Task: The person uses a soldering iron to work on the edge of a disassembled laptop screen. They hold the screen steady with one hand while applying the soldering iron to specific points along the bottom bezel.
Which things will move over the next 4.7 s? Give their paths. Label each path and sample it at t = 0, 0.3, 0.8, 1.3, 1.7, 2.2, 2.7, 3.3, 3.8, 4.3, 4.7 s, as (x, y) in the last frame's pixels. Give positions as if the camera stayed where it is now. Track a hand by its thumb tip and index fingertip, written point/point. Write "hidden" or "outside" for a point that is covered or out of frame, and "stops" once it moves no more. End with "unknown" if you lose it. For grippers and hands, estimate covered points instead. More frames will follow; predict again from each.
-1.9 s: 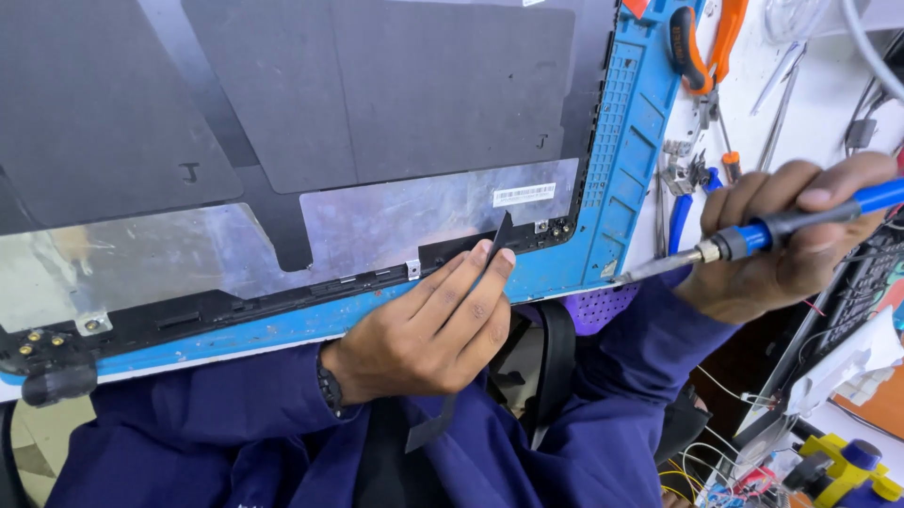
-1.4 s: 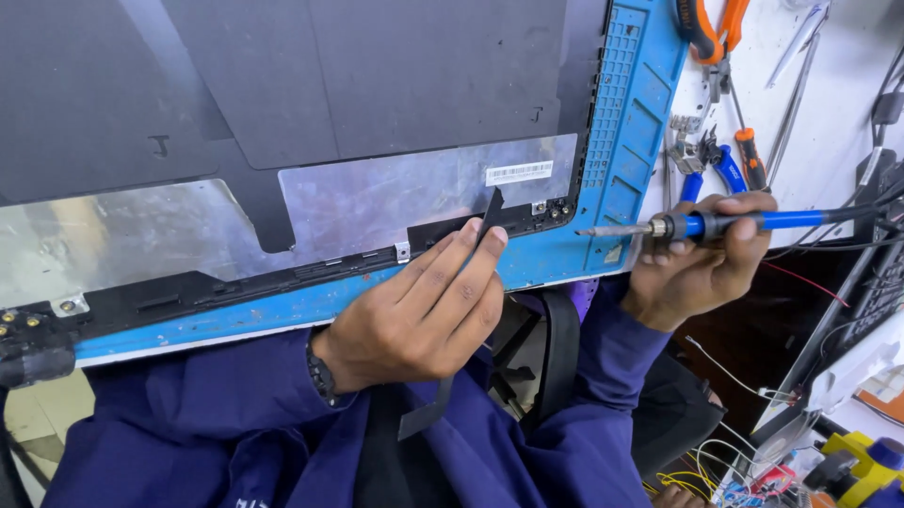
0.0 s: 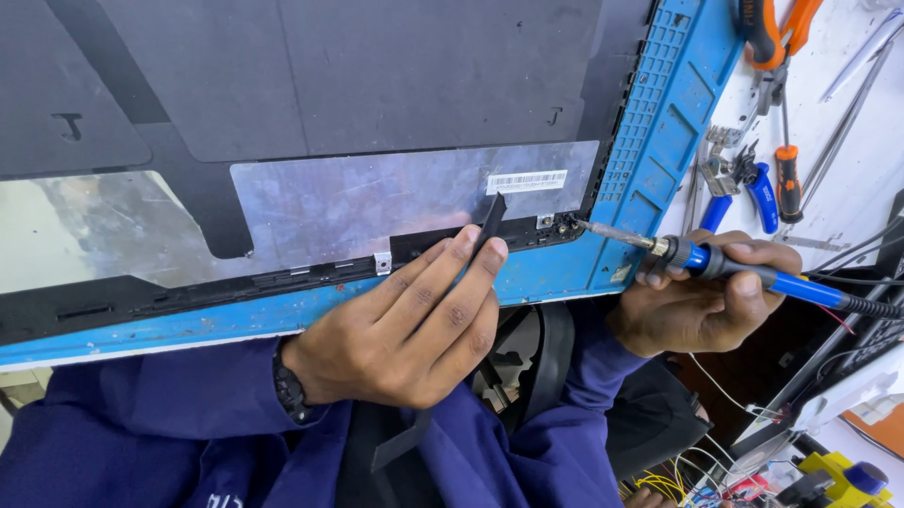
blue soldering iron: (720, 264) (720, 264) (720, 265) (719, 265) (717, 260) (724, 260) (771, 209) (776, 193) (782, 191) (775, 188) (774, 192)
black plastic strip: (438, 319) (437, 319) (441, 319) (442, 318) (439, 317) (438, 318) (442, 319) (459, 302) stops
left hand: (496, 290)/(486, 284) (496, 292)/(487, 284) (499, 295)/(490, 284) (504, 297)/(491, 279) (501, 295)/(491, 279) (501, 295)/(491, 277) (502, 295)/(491, 287) (520, 282)/(508, 286) stops
right hand: (750, 273)/(742, 264) (754, 275)/(753, 264) (752, 275)/(746, 265) (752, 275)/(739, 262) (749, 272)/(742, 263) (759, 272)/(756, 264) (806, 213)/(796, 190) (806, 185)/(789, 176) (808, 182)/(788, 174) (804, 183)/(786, 174) (806, 189)/(782, 185)

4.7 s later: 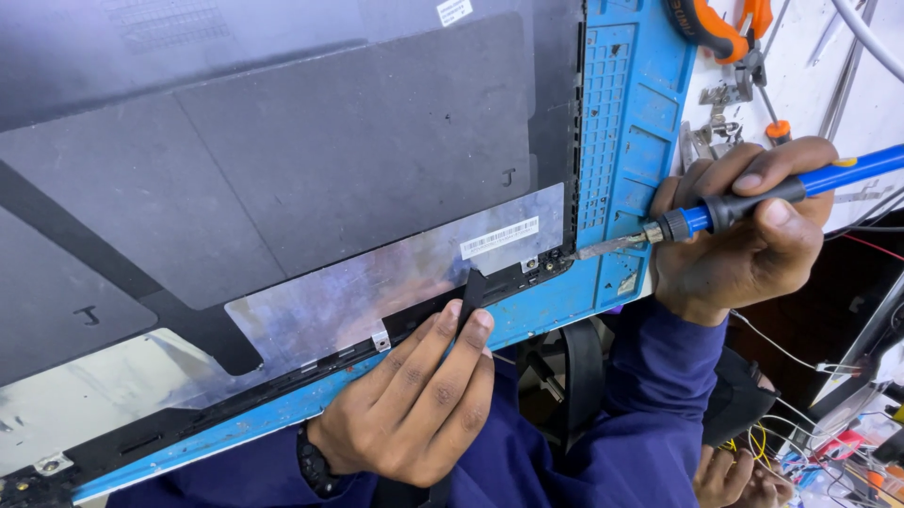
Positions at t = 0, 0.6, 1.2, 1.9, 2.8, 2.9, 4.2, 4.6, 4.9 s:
blue soldering iron: (742, 203) (741, 202) (744, 202) (740, 204) (739, 208) (746, 209) (748, 228) stops
right hand: (770, 200)/(751, 192) (764, 194)/(749, 185) (771, 198)/(752, 193) (768, 195)/(751, 189) (772, 202)/(753, 201) (778, 200)/(763, 187) (807, 219)/(791, 210) (805, 220)/(795, 209) (806, 221)/(808, 199)

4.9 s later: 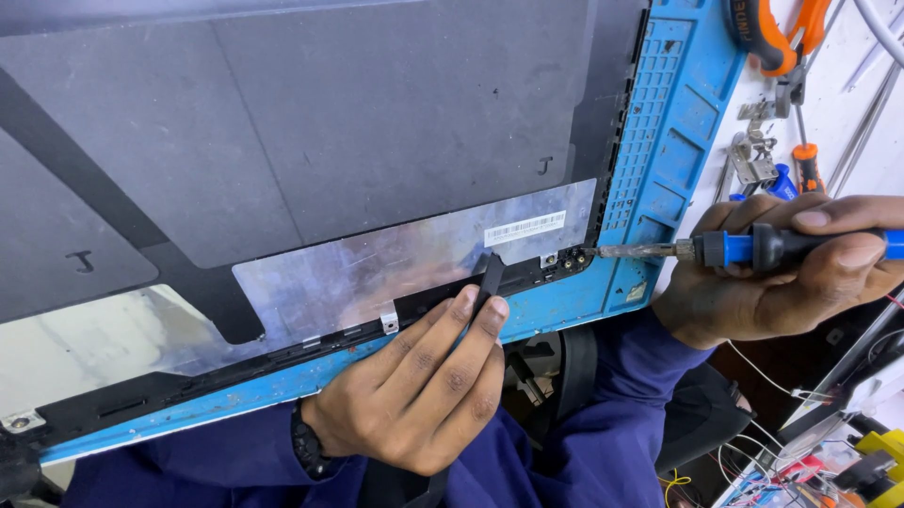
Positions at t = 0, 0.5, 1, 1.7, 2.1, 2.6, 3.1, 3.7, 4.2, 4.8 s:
blue soldering iron: (780, 247) (780, 245) (813, 238) (783, 269) (780, 275) (775, 273) (775, 276) (799, 272) (764, 263) (755, 260)
right hand: (841, 245)/(840, 223) (840, 243)/(807, 228) (881, 245)/(837, 217) (832, 293)/(802, 274) (810, 315)/(815, 304) (820, 299)/(795, 287) (811, 293)/(795, 274) (853, 289)/(815, 264) (805, 265)/(772, 248) (800, 260)/(768, 247)

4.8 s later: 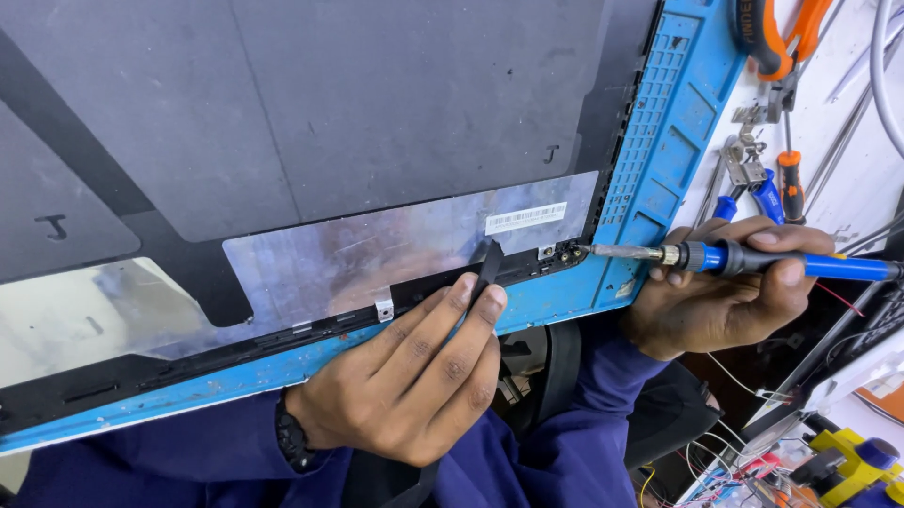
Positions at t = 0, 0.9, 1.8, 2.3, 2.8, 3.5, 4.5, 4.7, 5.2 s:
blue soldering iron: (749, 260) (752, 259) (791, 248) (760, 257) stops
left hand: (508, 333)/(495, 331) (505, 329)/(495, 329) (502, 341)/(494, 332) (503, 350)/(496, 327) (499, 356)/(498, 329) (499, 352)/(496, 327) stops
right hand: (792, 260)/(760, 249) (793, 260)/(760, 248) (817, 244)/(809, 224) (775, 257)/(773, 247) (776, 261)/(772, 249) (777, 260)/(776, 250) (774, 261)/(778, 251) (773, 270)/(778, 258) (771, 267)/(775, 262)

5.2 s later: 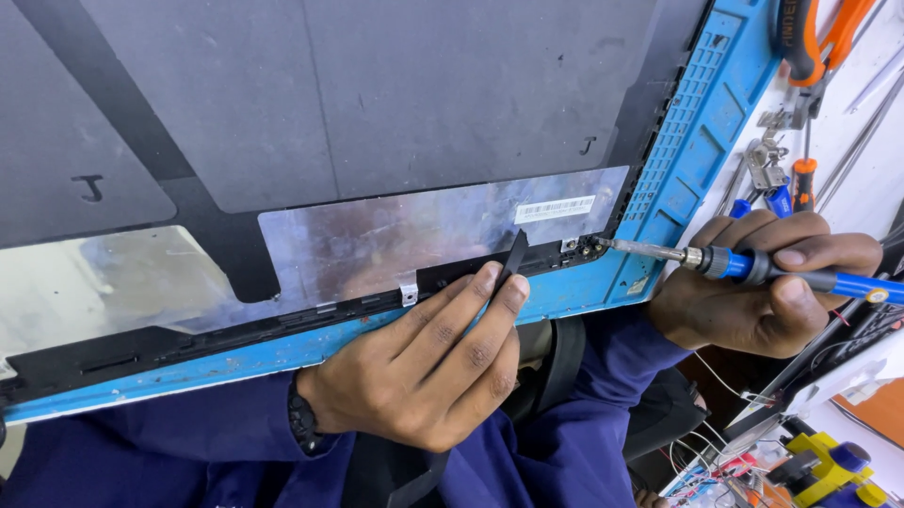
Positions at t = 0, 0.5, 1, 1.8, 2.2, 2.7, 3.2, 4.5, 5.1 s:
blue soldering iron: (773, 270) (771, 263) (773, 256) (777, 263) (775, 263) (788, 268) (774, 284) (746, 288) (761, 306)
black plastic strip: (463, 336) (462, 337) (461, 336) (462, 336) (464, 336) (462, 361) (477, 400) (549, 429) (497, 438)
left hand: (518, 341)/(512, 318) (516, 340)/(506, 323) (515, 342)/(509, 321) (513, 341)/(507, 323) (517, 343)/(508, 322) (517, 352)/(510, 335) (529, 357)/(520, 355) (583, 392)/(570, 374) (577, 373)/(604, 368)
right hand: (782, 274)/(785, 270) (788, 265)/(786, 257) (788, 253)/(787, 248) (790, 263)/(789, 257) (790, 262)/(789, 259) (810, 263)/(800, 257) (839, 287)/(779, 267) (806, 303)/(757, 270) (821, 321)/(770, 289)

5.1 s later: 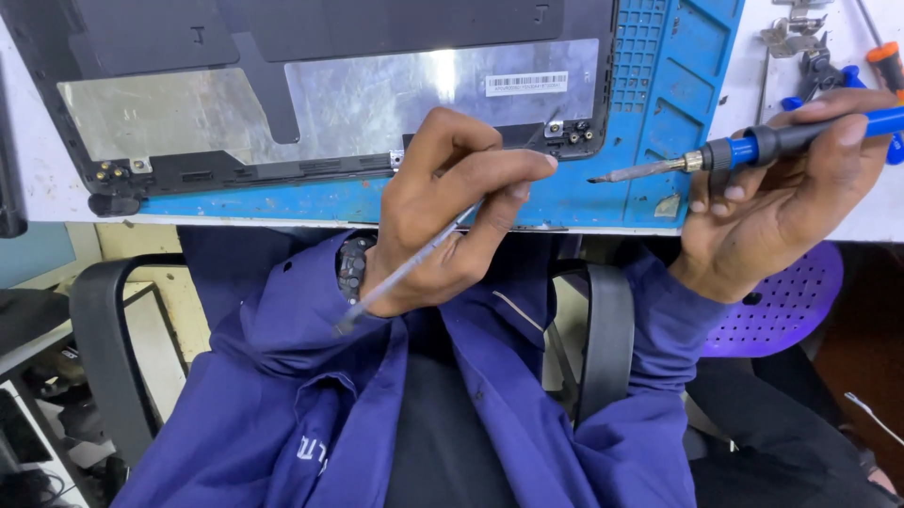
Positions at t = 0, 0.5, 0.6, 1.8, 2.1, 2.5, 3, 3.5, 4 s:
blue soldering iron: (784, 141) (827, 128) (811, 135) (789, 124) (767, 122) (780, 158) (788, 193) (824, 49) (869, 131)
black plastic strip: (441, 236) (488, 243) (498, 244) (500, 227) (491, 236) (494, 285) (465, 268) (542, 164) (515, 280)
left hand: (521, 176)/(545, 163) (557, 193)/(558, 165) (566, 199)/(562, 165) (560, 172)/(557, 138) (553, 169)/(557, 144) (542, 230)/(562, 194) (524, 227)/(545, 180) (554, 160)/(566, 111) (567, 230)/(587, 203)
right hand: (853, 125)/(801, 129) (879, 150)/(800, 125) (865, 157)/(831, 110) (854, 102)/(807, 116) (839, 100)/(792, 114) (843, 135)/(803, 150) (833, 155)/(795, 172) (859, 0)/(815, 26) outside/(884, 118)

